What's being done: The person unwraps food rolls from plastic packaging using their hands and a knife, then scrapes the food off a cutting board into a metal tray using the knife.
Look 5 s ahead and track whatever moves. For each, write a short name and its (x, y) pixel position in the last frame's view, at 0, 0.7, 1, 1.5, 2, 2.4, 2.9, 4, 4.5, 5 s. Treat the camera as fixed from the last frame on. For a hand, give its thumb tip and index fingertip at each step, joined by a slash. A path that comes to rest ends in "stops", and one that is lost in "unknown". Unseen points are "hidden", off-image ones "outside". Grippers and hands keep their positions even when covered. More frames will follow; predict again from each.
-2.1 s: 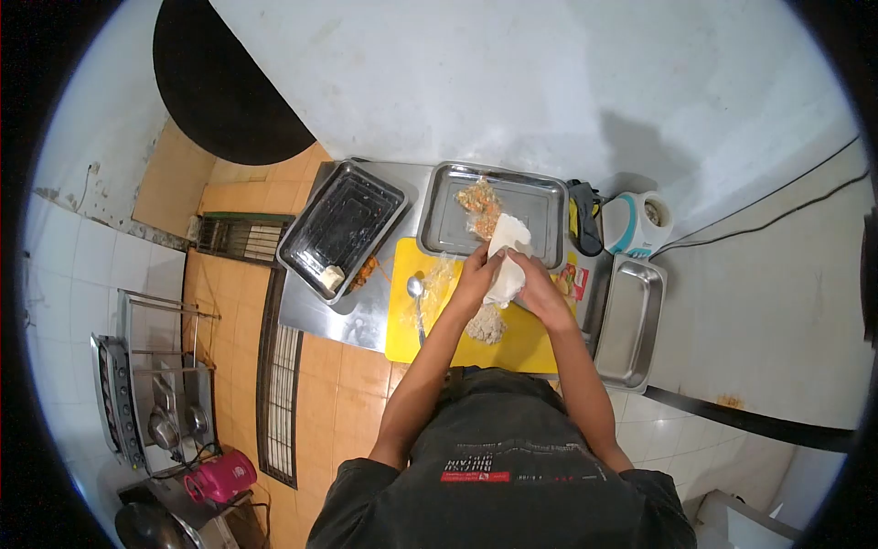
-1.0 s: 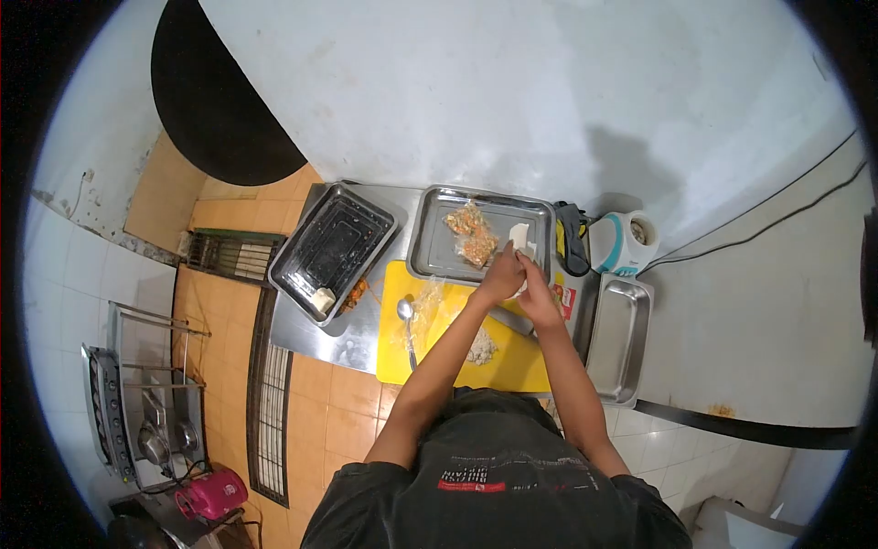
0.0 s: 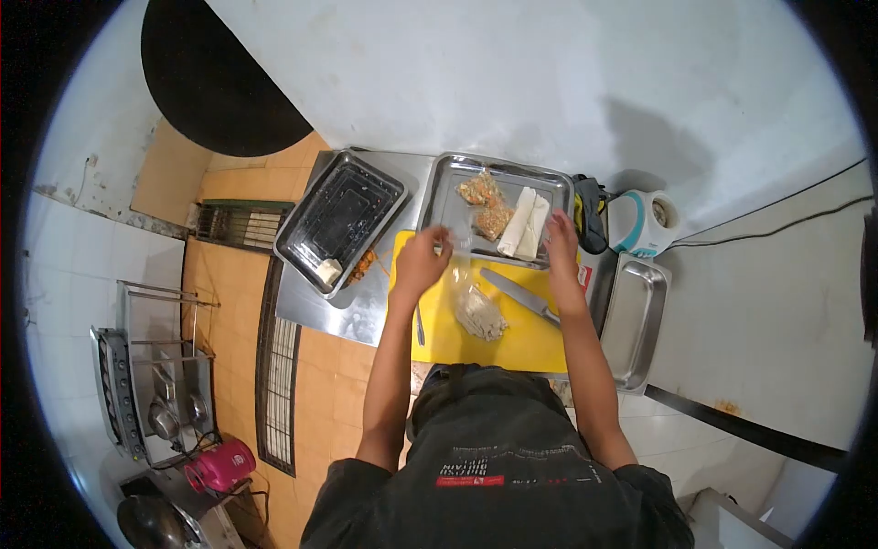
empty clear plastic bag: (461, 269) (482, 209) stops
metal spoon: (418, 316) (418, 316) (411, 295) (413, 275) (411, 270) (427, 220) (439, 218) stops
steel kitchen knife: (524, 298) (524, 298) (523, 306) (527, 318) (527, 321) (531, 326) (546, 322) (568, 278) (558, 293) (565, 300)
left hand: (447, 246)/(447, 233) (411, 301)/(396, 285) (416, 303)/(401, 290) (412, 286)/(402, 276) (421, 274)/(413, 265) (432, 223)/(423, 212) (395, 325)/(378, 308) (410, 330)/(384, 309) (409, 325)/(381, 309) (411, 331)/(384, 316)
right hand: (551, 223)/(556, 214) (561, 340)/(566, 319) (555, 346)/(561, 325) (543, 360)/(551, 344) (541, 358)/(550, 345) (544, 357)/(552, 348) (552, 359)/(562, 348) (561, 307)/(573, 289) (554, 325)/(568, 312) (559, 328)/(572, 315)

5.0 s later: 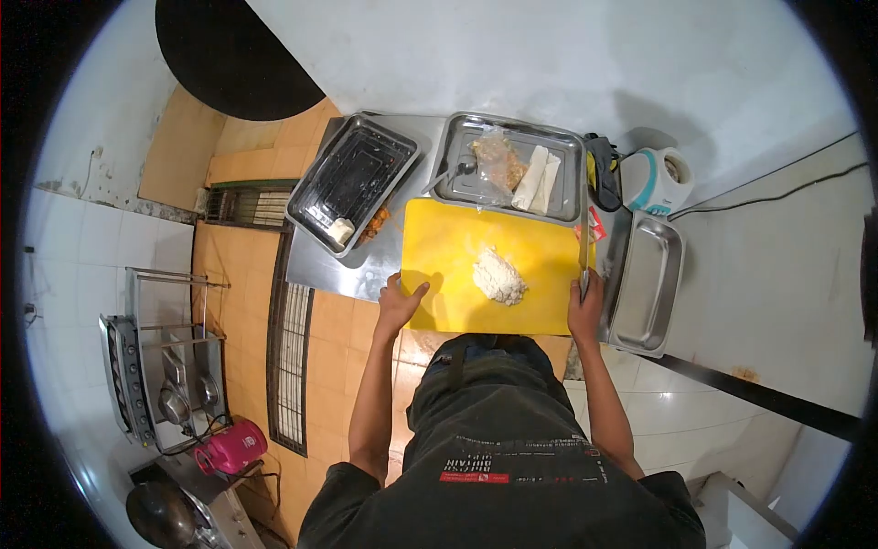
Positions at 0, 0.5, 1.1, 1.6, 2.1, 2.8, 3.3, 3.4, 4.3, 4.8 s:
steel kitchen knife: (583, 247) (589, 253) (561, 261) (550, 244) (578, 269) (671, 248) (690, 268) (696, 273) (526, 207) (468, 279)
yellow cutting board: (491, 270) (486, 286) (461, 302) (453, 305) (443, 325) (568, 330) (528, 349) (509, 350) (362, 327) (354, 341)
deep narrow steel pan: (646, 284) (646, 284) (646, 284) (646, 284) (646, 284) (646, 284) (640, 282) (643, 290) (517, 272) (505, 269)
left hand: (425, 287)/(397, 275) (410, 311)/(405, 300) (371, 369)/(389, 329) (364, 357)/(377, 324) unknown
right hand: (577, 282)/(589, 269) (577, 289)/(588, 278) (558, 296)/(564, 281) (550, 287)/(561, 270) (570, 287)/(567, 277) (672, 288)/(666, 288) (670, 303)/(678, 306) (675, 310)/(683, 312) (538, 238)/(550, 214) (503, 330)/(511, 321)

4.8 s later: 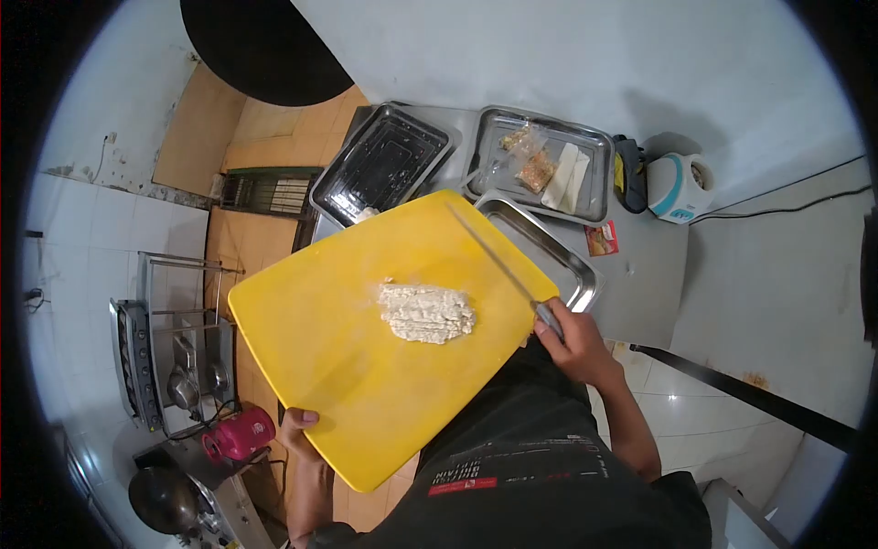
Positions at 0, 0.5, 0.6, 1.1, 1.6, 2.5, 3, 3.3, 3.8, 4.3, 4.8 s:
steel kitchen knife: (508, 272) (464, 358) (474, 355) (493, 339) (499, 325) (529, 308) (547, 306) (533, 330) (558, 317) (562, 321) (553, 352)
yellow cutting board: (388, 331) (426, 336) (430, 337) (439, 334) (438, 336) (435, 339) (436, 334) stops
left hand: (306, 417)/(318, 372) (352, 407)/(378, 368) (355, 405)/(382, 364) (367, 402)/(394, 357) (373, 402)/(399, 360) (368, 400)/(395, 360) (372, 399)/(400, 364) (367, 393)/(396, 357) (371, 401)/(397, 359) (368, 396)/(393, 359) (372, 398)/(400, 368)
right hand: (541, 324)/(548, 315) (527, 401)/(530, 381) (532, 401)/(537, 381) (539, 390)/(546, 374) (541, 376)/(550, 362) (556, 354)/(562, 345) (568, 347)/(573, 332) (567, 375)/(569, 365) (584, 360)/(590, 350) (587, 364)/(589, 358) (580, 384)/(583, 372)

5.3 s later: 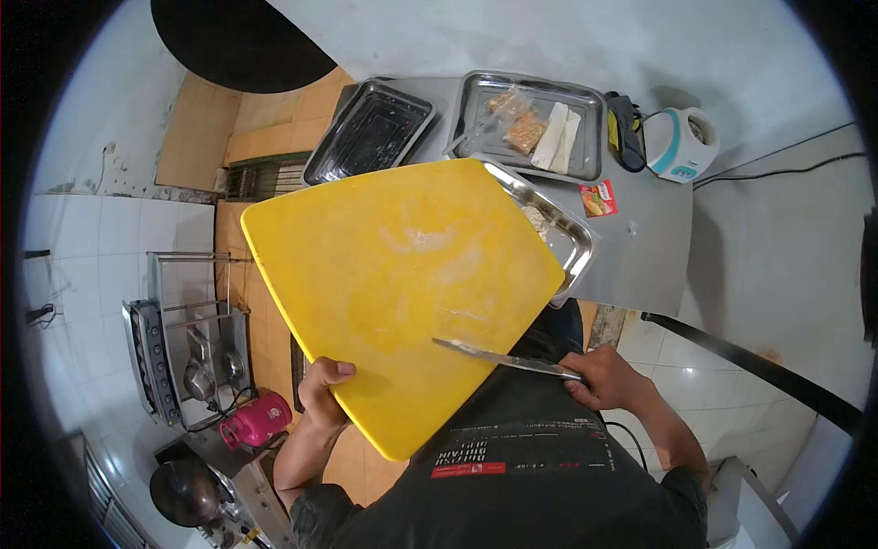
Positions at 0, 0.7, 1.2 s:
steel kitchen knife: (510, 361) (548, 293) (543, 286)
right hand: (568, 380)/(567, 369) (581, 337)/(587, 325) (577, 327)/(582, 315)

